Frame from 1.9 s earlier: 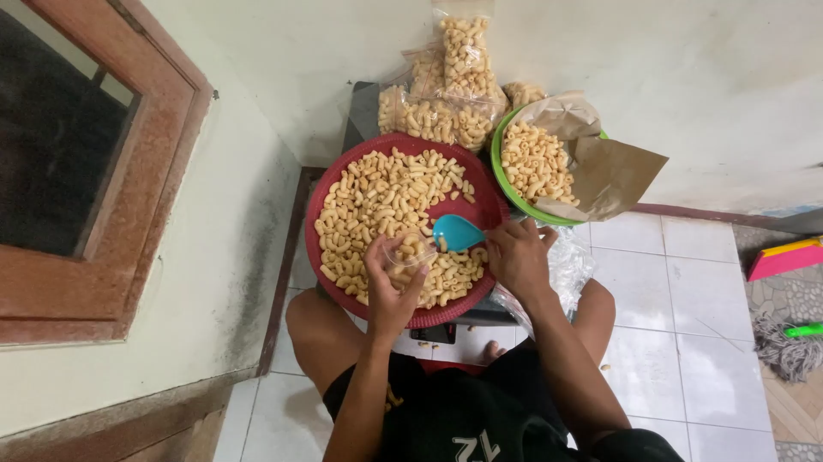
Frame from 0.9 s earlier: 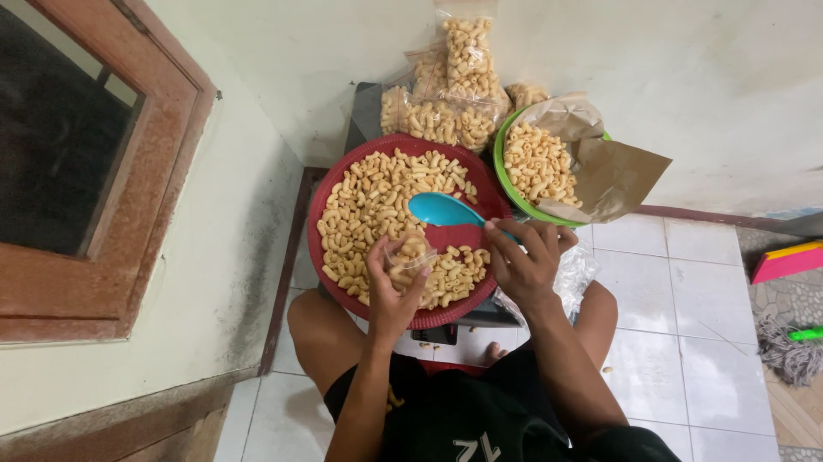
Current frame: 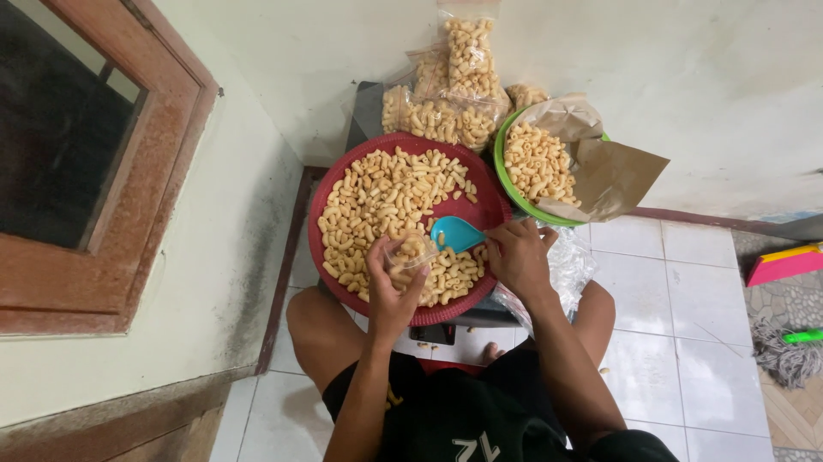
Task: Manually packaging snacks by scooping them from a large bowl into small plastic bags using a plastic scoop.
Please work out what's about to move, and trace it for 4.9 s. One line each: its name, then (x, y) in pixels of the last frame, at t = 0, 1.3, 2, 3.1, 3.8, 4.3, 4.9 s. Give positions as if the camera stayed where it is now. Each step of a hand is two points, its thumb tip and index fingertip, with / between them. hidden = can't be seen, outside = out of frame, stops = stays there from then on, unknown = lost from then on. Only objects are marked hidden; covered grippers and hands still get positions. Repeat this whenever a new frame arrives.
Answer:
blue plastic scoop: (463, 235) (467, 241) (449, 216) (490, 207) (452, 225) (464, 208) (441, 216)
small clear zip bag of snacks: (408, 259) (384, 263) (410, 255) (403, 270) (401, 267) stops
left hand: (429, 271)/(387, 238) (405, 264)/(347, 234) (441, 268)/(393, 230) (409, 261)/(398, 241) (405, 257)/(384, 239) (423, 261)/(391, 233) (427, 269)/(391, 235)
right hand: (488, 242)/(487, 236) (495, 246)/(496, 242) (485, 230)/(483, 227) (523, 220)/(519, 218) (479, 232)/(475, 232) (500, 221)/(494, 217) (475, 226)/(475, 217)

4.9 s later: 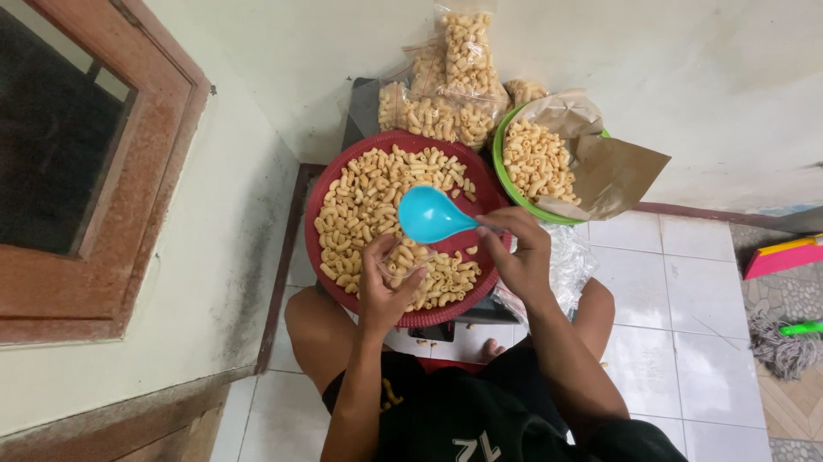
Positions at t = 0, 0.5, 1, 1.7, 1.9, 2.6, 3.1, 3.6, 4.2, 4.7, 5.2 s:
blue plastic scoop: (441, 217) (481, 211) (461, 244) (435, 228) (446, 217) (487, 236) (468, 231) stops
small clear zip bag of snacks: (405, 266) (390, 269) (391, 271) (407, 264) (403, 269) (398, 275) (411, 293) (424, 299) (442, 306) (447, 306) (440, 307)
left hand: (427, 271)/(390, 236) (393, 263)/(373, 242) (389, 264)/(371, 246) (427, 274)/(394, 242) (423, 275)/(390, 244) (416, 277)/(384, 247) (421, 289)/(380, 256) (415, 301)/(388, 256) (450, 306)/(425, 275) (434, 285)/(428, 278) (432, 290)/(428, 279)
right hand: (476, 228)/(476, 218) (507, 218)/(505, 218) (484, 248)/(484, 243) (480, 242)/(475, 244) (489, 235)/(486, 242) (515, 251)/(513, 247) (457, 313)/(472, 264) (429, 314)/(428, 281) (450, 318)/(450, 288) (452, 294)/(448, 304) (448, 287)/(448, 295)

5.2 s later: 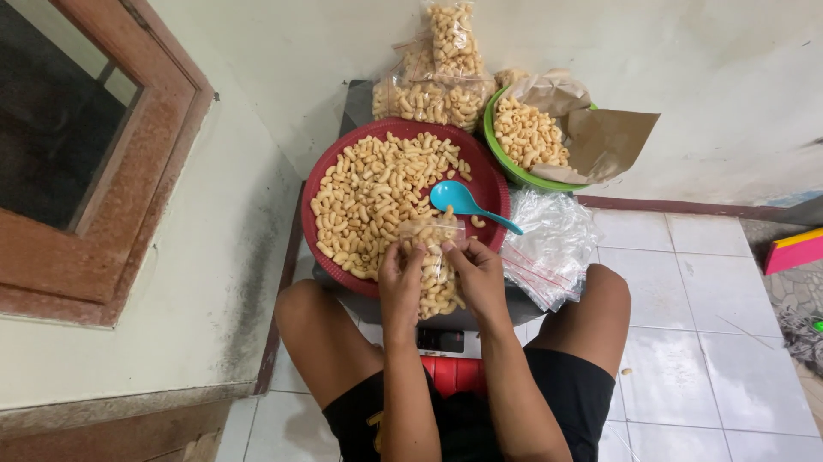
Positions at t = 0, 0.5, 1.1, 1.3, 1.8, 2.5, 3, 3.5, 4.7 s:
small clear zip bag of snacks: (435, 263) (431, 264) (433, 268) (432, 269) (431, 270) (432, 274) (435, 278) (434, 259) (446, 237)
left hand: (425, 240)/(421, 235) (424, 244)/(414, 238) (430, 249)/(418, 240) (432, 253)/(426, 244) (431, 252)/(424, 247) (430, 250)/(427, 250) (436, 252)/(432, 248) (436, 235)/(433, 229) (426, 222)/(416, 213)
right hand: (442, 244)/(443, 254) (447, 250)/(445, 254) (430, 256)/(434, 255) (434, 257)/(433, 257) (431, 259)/(438, 249) (431, 256)/(436, 244) (438, 249)/(439, 254) (437, 228)/(440, 237) (467, 206)/(464, 211)

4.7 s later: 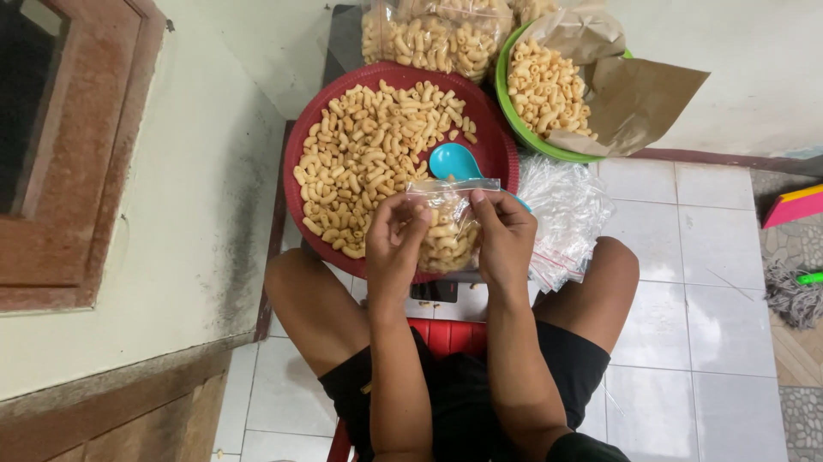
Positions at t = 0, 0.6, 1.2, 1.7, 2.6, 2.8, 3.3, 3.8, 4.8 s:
small clear zip bag of snacks: (449, 227) (449, 218) (453, 209) (448, 211) (446, 213) (446, 215) (448, 217) (445, 227) (435, 225)
left hand: (427, 213)/(416, 199) (436, 215)/(420, 194) (439, 211)/(426, 197) (436, 213)/(430, 200) (437, 211)/(425, 186) (444, 210)/(432, 190) (440, 221)/(434, 193) (433, 206)/(433, 205) (417, 196)/(422, 196)
right hand: (474, 190)/(471, 196) (478, 181)/(473, 188) (485, 174)/(482, 181) (476, 177)/(476, 186) (437, 206)/(451, 186) (444, 204)/(456, 190) (439, 207)/(452, 183) (438, 205)/(447, 194) (425, 192)/(430, 184)

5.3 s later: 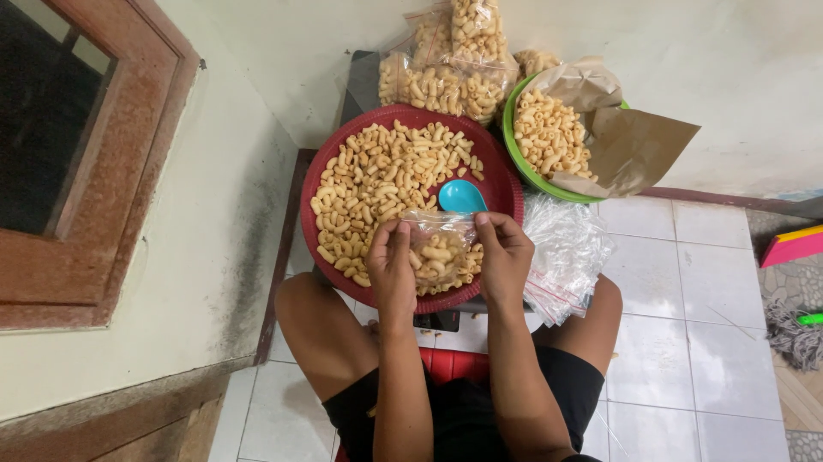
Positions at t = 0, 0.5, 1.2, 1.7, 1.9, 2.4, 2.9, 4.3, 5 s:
small clear zip bag of snacks: (441, 249) (441, 265) (461, 310) (472, 314) (469, 317) (490, 335) (488, 345) (518, 338) (515, 337)
left hand: (403, 225)/(411, 221) (451, 243)/(424, 228) (439, 275)/(443, 273) (431, 277)/(446, 276) (429, 282)/(445, 279) (483, 324)/(460, 290) (481, 323)/(476, 318) (484, 333)/(477, 335) (473, 331)/(466, 331)
right hand: (479, 213)/(479, 213) (466, 224)/(473, 222) (499, 264)/(499, 261) (513, 275)/(511, 276) (513, 278)/(512, 281) (498, 305)/(497, 305) (483, 317)/(481, 316) (539, 283)/(531, 291) (544, 282)/(537, 288)

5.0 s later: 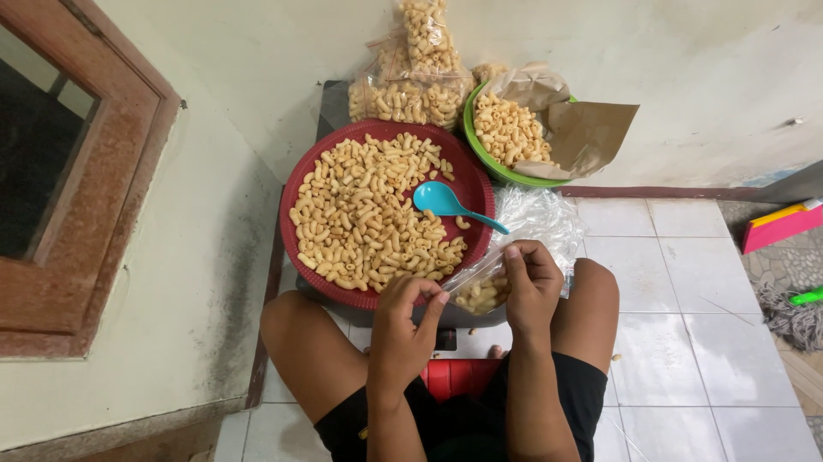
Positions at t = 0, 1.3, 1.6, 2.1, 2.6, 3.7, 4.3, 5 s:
small clear zip bag of snacks: (481, 284) (454, 282) (436, 269) (446, 252) (508, 144) (485, 67) stops
left hand: (445, 293)/(440, 298) (430, 269)/(430, 257) (391, 264)/(390, 251) (379, 266)/(375, 239) (371, 267)/(369, 244) (381, 267)/(381, 245) (423, 276)/(424, 256) (431, 272)/(435, 256)
right hand: (512, 248)/(507, 256) (472, 263)/(477, 242) (447, 301)/(456, 244) (476, 265)/(484, 235) (521, 173)/(536, 171) (629, 201)/(648, 183) (521, 266)/(518, 259) (539, 263)/(533, 260)

